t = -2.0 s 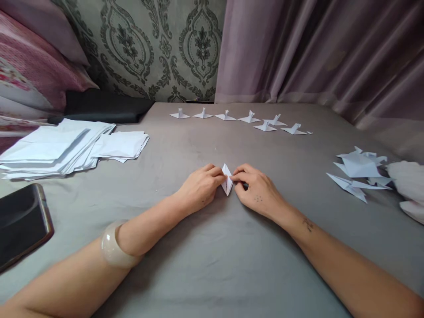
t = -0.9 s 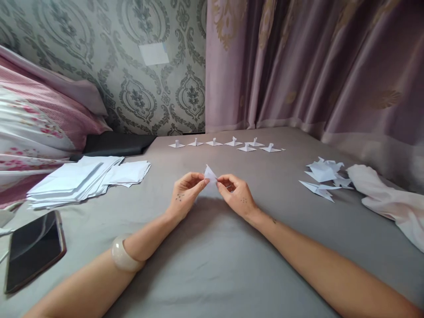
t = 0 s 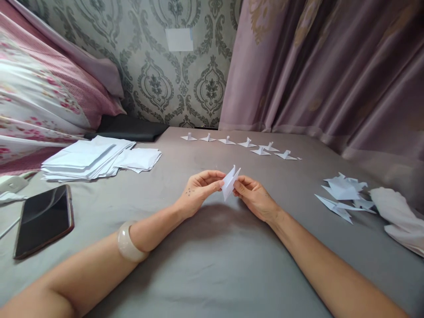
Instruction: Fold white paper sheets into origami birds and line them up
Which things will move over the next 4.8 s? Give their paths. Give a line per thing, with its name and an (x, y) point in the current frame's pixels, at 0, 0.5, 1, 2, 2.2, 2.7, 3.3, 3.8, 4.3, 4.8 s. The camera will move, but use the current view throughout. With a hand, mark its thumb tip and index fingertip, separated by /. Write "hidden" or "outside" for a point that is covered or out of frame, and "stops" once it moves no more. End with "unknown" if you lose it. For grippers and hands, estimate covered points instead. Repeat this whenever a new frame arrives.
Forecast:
white origami bird: (229, 183) (226, 185) (224, 186) (226, 192) (226, 192) (227, 197) (221, 189) (222, 197) stops
left hand: (224, 183)/(225, 178) (225, 186)/(225, 183) (227, 187)/(227, 179) (230, 191)/(227, 190) (230, 192)/(227, 190) (231, 196)/(228, 196) (223, 185)/(223, 189) (220, 192)/(221, 186) (212, 199)/(221, 199) (218, 194)/(218, 198)
right hand: (234, 183)/(230, 184) (228, 187)/(226, 186) (227, 190)/(223, 187) (229, 183)/(228, 188) (228, 183)/(225, 183) (228, 182)/(226, 191) (226, 184)/(224, 189) (227, 193)/(231, 203) (232, 201)/(225, 199) (228, 196)/(227, 201)

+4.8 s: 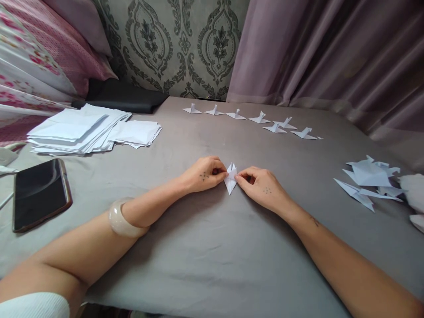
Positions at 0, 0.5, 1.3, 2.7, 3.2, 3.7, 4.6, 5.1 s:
white origami bird: (231, 178) (231, 179) (231, 179) (234, 158) (233, 175) (229, 171) stops
left hand: (226, 175)/(226, 179) (227, 175)/(225, 177) (219, 182)/(223, 187) (238, 165)/(238, 164) (228, 174)/(226, 178) (225, 175)/(224, 180) stops
right hand: (238, 177)/(236, 182) (236, 176)/(239, 183) (245, 184)/(234, 184) (240, 165)/(241, 165) (244, 174)/(236, 176) (237, 177)/(234, 182) (234, 175)/(239, 181) (234, 175)/(239, 181)

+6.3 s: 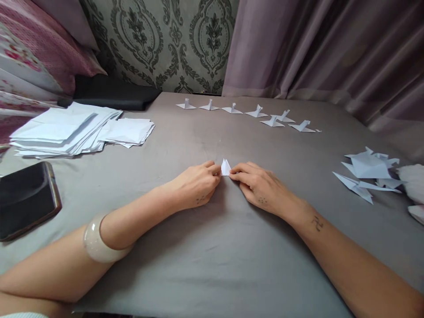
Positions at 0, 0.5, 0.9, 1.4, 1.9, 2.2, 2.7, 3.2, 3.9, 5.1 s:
left hand: (212, 184)/(215, 187) (212, 170)/(217, 169) (222, 175)/(221, 170) (221, 174)/(225, 176) (223, 170)/(220, 174) (224, 173)/(224, 169) (228, 170)/(228, 171) stops
right hand: (240, 179)/(229, 181) (243, 172)/(234, 171) (237, 181)/(227, 180) (233, 179)/(230, 177) (232, 172)/(230, 174) (235, 176)/(234, 169) (236, 173)/(233, 170) (230, 166)/(230, 173) (226, 165)/(231, 173) (230, 169)/(238, 171)

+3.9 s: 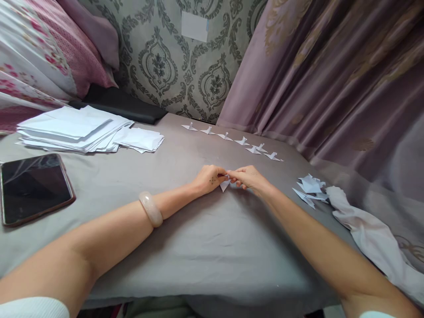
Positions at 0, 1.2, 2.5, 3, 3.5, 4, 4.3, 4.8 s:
white origami bird: (225, 183) (226, 181) (221, 175) (219, 177) (221, 177) (223, 179) stops
left hand: (227, 177)/(228, 181) (229, 178)/(228, 181) (224, 171)/(223, 173) (212, 172)/(222, 170) (221, 180)/(216, 174) (226, 177)/(225, 176) (226, 178)/(225, 176) (223, 177)/(222, 181)
right hand: (227, 174)/(229, 181) (229, 178)/(235, 180) (235, 171)/(235, 175) (236, 174)/(235, 178) (236, 175)/(234, 177) (231, 179)/(227, 178) (231, 180)/(227, 179) (226, 171)/(227, 181)

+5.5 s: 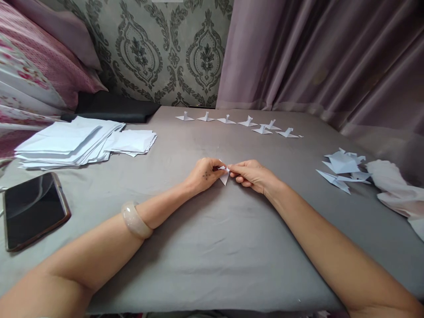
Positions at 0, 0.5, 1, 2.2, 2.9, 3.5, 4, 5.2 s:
white origami bird: (225, 176) (226, 174) (226, 174) (226, 171) (220, 165) (217, 161) (239, 125) (238, 125)
left hand: (227, 171)/(227, 174) (226, 171)/(226, 173) (225, 171)/(227, 173) (220, 171)/(218, 173) (207, 168)/(216, 165) (204, 165)/(212, 165) (206, 166)/(214, 168) (207, 166)/(215, 168)
right hand: (226, 168)/(232, 174) (226, 172)/(232, 174) (230, 171)/(235, 173) (237, 170)/(230, 168) (228, 174)/(222, 172) (222, 160)/(222, 162) (243, 127)/(244, 129) (226, 165)/(224, 163)

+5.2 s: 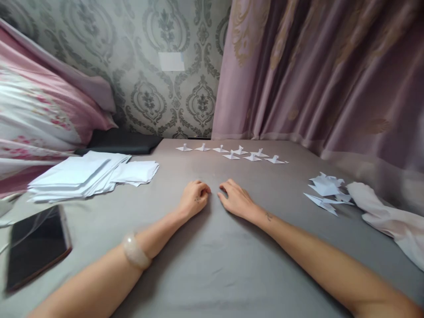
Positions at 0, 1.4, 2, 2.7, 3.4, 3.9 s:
creased white paper square: hidden (142, 164) (220, 196) (217, 200) (212, 202) (210, 201)
left hand: (205, 193)/(212, 194) (137, 165)/(135, 172) (213, 184)/(213, 192) (207, 186)/(208, 193) (206, 187)/(204, 192) (210, 198)/(207, 194)
right hand: (222, 191)/(221, 189) (223, 193)/(220, 192) (226, 183)/(223, 187) (228, 188)/(226, 181) (229, 200)/(216, 202) (223, 206)/(214, 207)

